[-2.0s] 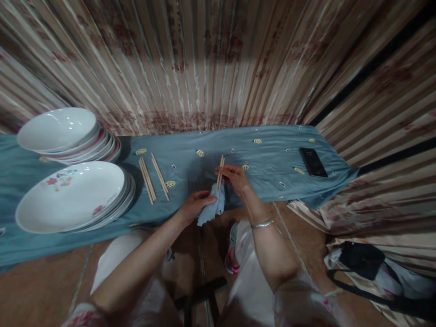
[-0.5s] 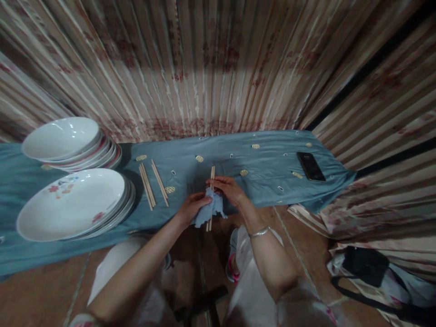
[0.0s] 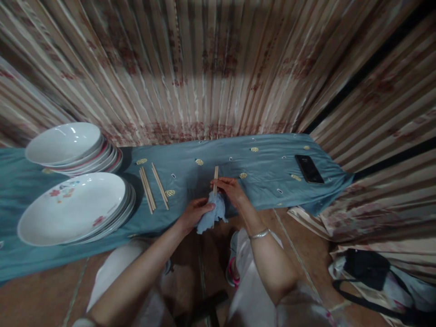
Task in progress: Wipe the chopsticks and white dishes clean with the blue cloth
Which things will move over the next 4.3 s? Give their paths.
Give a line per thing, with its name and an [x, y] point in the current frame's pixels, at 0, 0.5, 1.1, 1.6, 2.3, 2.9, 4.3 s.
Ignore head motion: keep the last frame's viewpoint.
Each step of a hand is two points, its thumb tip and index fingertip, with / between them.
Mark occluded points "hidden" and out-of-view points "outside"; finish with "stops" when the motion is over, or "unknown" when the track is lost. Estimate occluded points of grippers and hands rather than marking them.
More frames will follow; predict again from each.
light blue cloth: [213, 212] [211, 211] [213, 213] [211, 209] [193, 188] [187, 184] [186, 189]
pair of wooden chopsticks: [215, 189] [212, 188] [215, 183] [208, 197] [182, 176] [184, 185] [251, 162]
left hand: [217, 206]/[216, 205] [215, 204]/[213, 203] [217, 207]/[215, 208] [213, 199]/[212, 198] [194, 179]/[193, 182] [189, 175]/[187, 176] [188, 181]/[186, 180]
right hand: [212, 181]/[211, 185] [210, 185]/[208, 187] [213, 180]/[213, 184] [205, 188]/[204, 189] [196, 195]/[198, 203] [200, 205]/[198, 211] [261, 174]/[262, 177]

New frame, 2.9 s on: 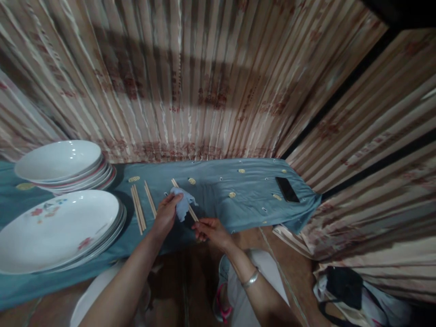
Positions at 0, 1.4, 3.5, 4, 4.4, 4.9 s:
light blue cloth: [183, 203] [182, 208] [158, 198] [163, 204] [172, 203] [180, 207]
pair of wooden chopsticks: [187, 203] [242, 183] [237, 184] stops
pair of wooden chopsticks: [151, 200] [151, 200] hidden [181, 190] [175, 197] [179, 198]
left hand: [185, 195]/[183, 195] [185, 200]/[182, 199] [159, 189]/[158, 192] [163, 197]/[160, 199] [168, 199]/[170, 199] [180, 200]/[179, 199]
right hand: [196, 223]/[192, 231] [249, 194]/[250, 197] unknown

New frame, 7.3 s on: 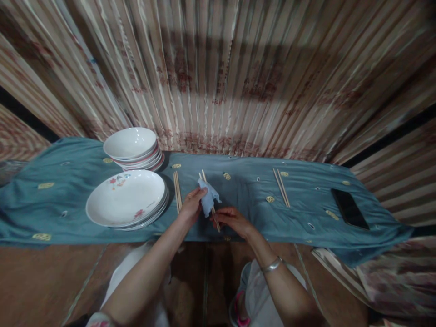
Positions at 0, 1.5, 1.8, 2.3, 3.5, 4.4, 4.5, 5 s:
light blue cloth: [208, 196] [211, 201] [215, 206] [201, 191] [216, 211] [227, 229] [227, 231] [227, 236]
pair of wooden chopsticks: [211, 201] [212, 203] [215, 198] [210, 213] [217, 209] [236, 202] stops
left hand: [210, 189]/[208, 190] [214, 193]/[211, 194] [219, 199]/[216, 199] [203, 183]/[200, 184] [222, 204]/[219, 203] [237, 222]/[233, 223] [238, 224]/[234, 225] [237, 228]/[235, 228]
right hand: [214, 216]/[211, 221] [212, 219]/[215, 225] [214, 215]/[218, 220] [209, 227]/[214, 232] [234, 197]/[230, 203] [236, 189]/[236, 192] [239, 186]/[239, 191] [239, 185]/[241, 191]

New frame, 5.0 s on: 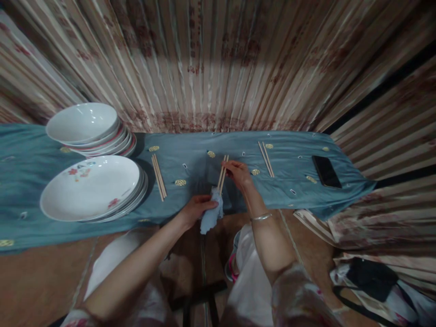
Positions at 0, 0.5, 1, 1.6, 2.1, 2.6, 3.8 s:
light blue cloth: [212, 213] [212, 200] [212, 212] [214, 202] [214, 212] [213, 217] [215, 211]
pair of wooden chopsticks: [222, 178] [211, 198] [222, 178] [212, 201] [220, 181] [225, 177] [221, 178]
left hand: [221, 204]/[219, 205] [216, 192]/[215, 192] [221, 204]/[220, 203] [217, 194]/[215, 193] [222, 204]/[220, 204] [223, 208]/[220, 209] [221, 205]/[220, 204]
right hand: [221, 162]/[224, 168] [208, 175]/[207, 176] [221, 162]/[226, 169] [207, 178]/[205, 178] [218, 165]/[221, 171] [225, 162]/[227, 166] [220, 164]/[220, 167]

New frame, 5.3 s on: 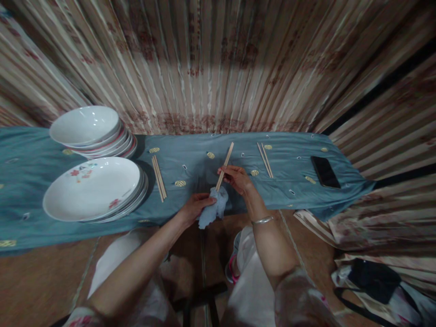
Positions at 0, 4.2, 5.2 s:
light blue cloth: [214, 208] [204, 222] [204, 182]
pair of wooden chopsticks: [225, 166] [263, 162] [263, 162]
pair of wooden chopsticks: [159, 178] [168, 170] [203, 173]
left hand: [219, 201]/[217, 201] [213, 209]/[207, 211] [206, 176]/[207, 174]
right hand: [221, 167]/[220, 171] [186, 178]/[185, 176] [209, 189]/[206, 190]

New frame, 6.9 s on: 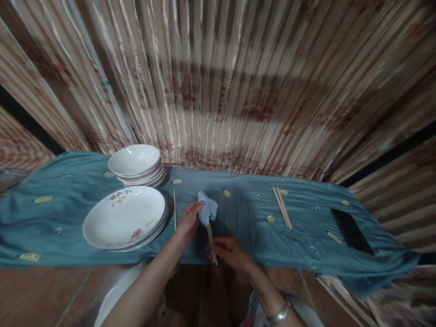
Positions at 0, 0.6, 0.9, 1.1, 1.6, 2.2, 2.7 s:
light blue cloth: [207, 209] [217, 220] [206, 211] [205, 209] [202, 209] [210, 218] [207, 217]
pair of wooden chopsticks: [211, 238] [216, 220] [211, 239] [211, 239] [209, 237] [211, 225] [209, 229]
left hand: [207, 202]/[206, 202] [217, 213]/[216, 214] [207, 203]/[204, 204] [206, 203]/[204, 203] [203, 202]/[201, 203] [212, 211]/[210, 211] [209, 210]/[207, 208]
right hand: [209, 245]/[207, 252] [214, 236]/[212, 245] [210, 247]/[207, 254] [210, 248]/[208, 255] [207, 248]/[208, 256] [209, 243]/[207, 249] [206, 248]/[208, 253]

